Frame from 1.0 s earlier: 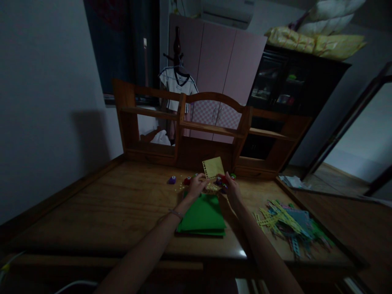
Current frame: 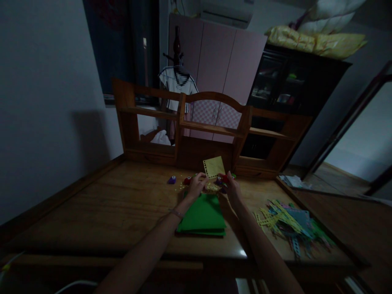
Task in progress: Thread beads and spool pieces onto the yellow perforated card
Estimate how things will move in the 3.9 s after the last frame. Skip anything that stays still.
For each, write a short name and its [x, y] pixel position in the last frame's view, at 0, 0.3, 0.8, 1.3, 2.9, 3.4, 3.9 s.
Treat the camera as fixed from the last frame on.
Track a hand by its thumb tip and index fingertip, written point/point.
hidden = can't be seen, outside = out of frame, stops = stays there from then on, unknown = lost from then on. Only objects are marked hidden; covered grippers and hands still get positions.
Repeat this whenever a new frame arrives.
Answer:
yellow perforated card: [214, 167] [214, 167] [214, 168] [214, 167] [204, 167] [206, 168] [212, 175]
red craft punch: [225, 178] [225, 177] [225, 178] [225, 178] [217, 186] [214, 190] [214, 190]
left hand: [208, 178]/[208, 178] [208, 178]/[208, 178] [208, 178]/[208, 178] [209, 179]/[208, 178] [208, 176]/[206, 180] [208, 176]/[207, 180] [215, 182]/[215, 188]
right hand: [230, 174]/[220, 174] [230, 175]/[220, 175] [230, 174]/[221, 174] [231, 174]/[221, 174] [213, 186]/[214, 186] [220, 180]/[218, 180] [219, 181]/[218, 184]

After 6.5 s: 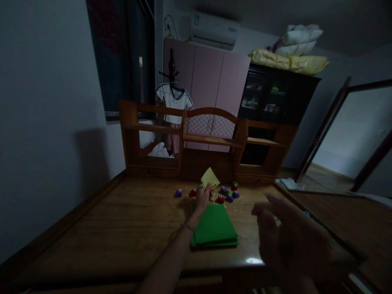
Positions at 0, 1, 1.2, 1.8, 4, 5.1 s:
right hand: [254, 203]/[256, 185] [220, 183]/[218, 176] [222, 184]/[220, 177] [237, 180]/[233, 178] [221, 188]/[224, 187] [228, 192]/[231, 192]

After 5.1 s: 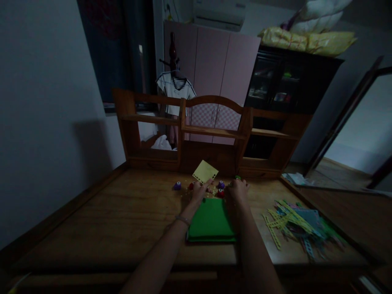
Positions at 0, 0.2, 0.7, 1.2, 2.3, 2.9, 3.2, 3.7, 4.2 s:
green craft punch: hidden [232, 178] [223, 173] [219, 179] [218, 179] [219, 179] [220, 182] stops
right hand: [229, 186]/[231, 186] [230, 177]/[233, 179] [221, 176]/[221, 171] [222, 178]/[219, 179] [218, 184]/[217, 180] [219, 184]/[218, 182] [222, 179]/[219, 183] stops

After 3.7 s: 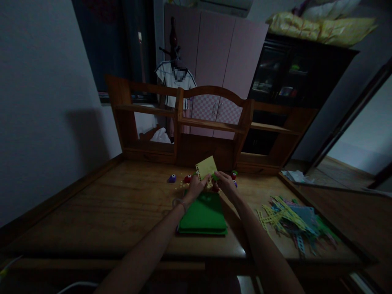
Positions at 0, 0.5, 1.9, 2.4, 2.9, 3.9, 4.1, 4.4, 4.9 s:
green craft punch: [214, 177] [214, 177] [213, 179] [227, 172] [226, 172] [224, 170] [225, 170] [222, 172] [217, 177]
left hand: [211, 176]/[212, 175] [210, 176]/[211, 174] [204, 171]/[204, 171] [204, 171]/[206, 176] [205, 173]/[206, 179] [206, 173]/[207, 178] [206, 173]/[207, 180] [206, 173]/[207, 176] [207, 173]/[207, 172]
right hand: [217, 174]/[215, 178] [217, 174]/[215, 177] [215, 174]/[213, 180] [232, 167]/[225, 175] [232, 167]/[222, 174] [228, 169]/[224, 170] [227, 169]/[223, 169] [224, 170]/[221, 173] [219, 173]/[216, 178]

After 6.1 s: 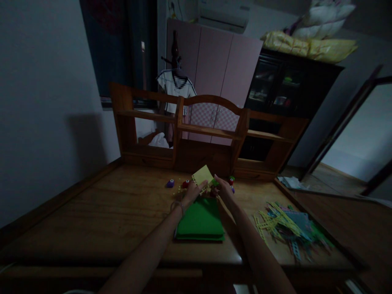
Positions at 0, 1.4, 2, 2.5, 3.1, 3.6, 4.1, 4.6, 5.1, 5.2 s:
yellow perforated card: [203, 176] [203, 177] [203, 177] [203, 178] [203, 178] [203, 177] [203, 176] [208, 176] [209, 171] [208, 171]
green craft punch: [213, 183] [213, 183] [213, 184] [213, 184] [214, 183] [219, 181] [225, 179] [216, 180] stops
left hand: [208, 182]/[208, 179] [207, 181]/[208, 178] [208, 182]/[208, 178] [208, 182]/[208, 178] [208, 182]/[208, 178] [208, 182]/[207, 178] [211, 185]/[209, 179] [208, 184]/[209, 184] [201, 176]/[202, 180] [204, 178]/[204, 182]

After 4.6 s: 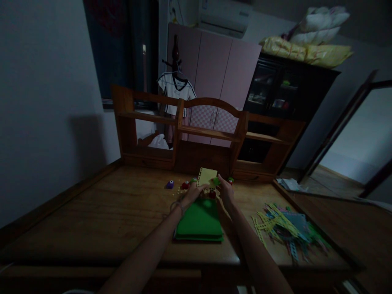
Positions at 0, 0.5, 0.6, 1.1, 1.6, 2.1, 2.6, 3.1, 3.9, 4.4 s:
yellow perforated card: [208, 177] [208, 173] [208, 172] [206, 174] [201, 172] [202, 174] [203, 172] [207, 174] stops
left hand: [208, 185]/[208, 185] [200, 177]/[201, 181] [203, 179]/[204, 183] [206, 182]/[205, 188] [202, 179]/[202, 185] [203, 180]/[204, 184] [204, 179]/[204, 183] [206, 182]/[208, 183] stops
right hand: [220, 178]/[214, 179] [221, 177]/[214, 178] [221, 178]/[214, 177] [219, 178]/[213, 178] [218, 178]/[215, 187] [215, 180]/[210, 187] [212, 182]/[210, 186] [213, 183]/[210, 187] stops

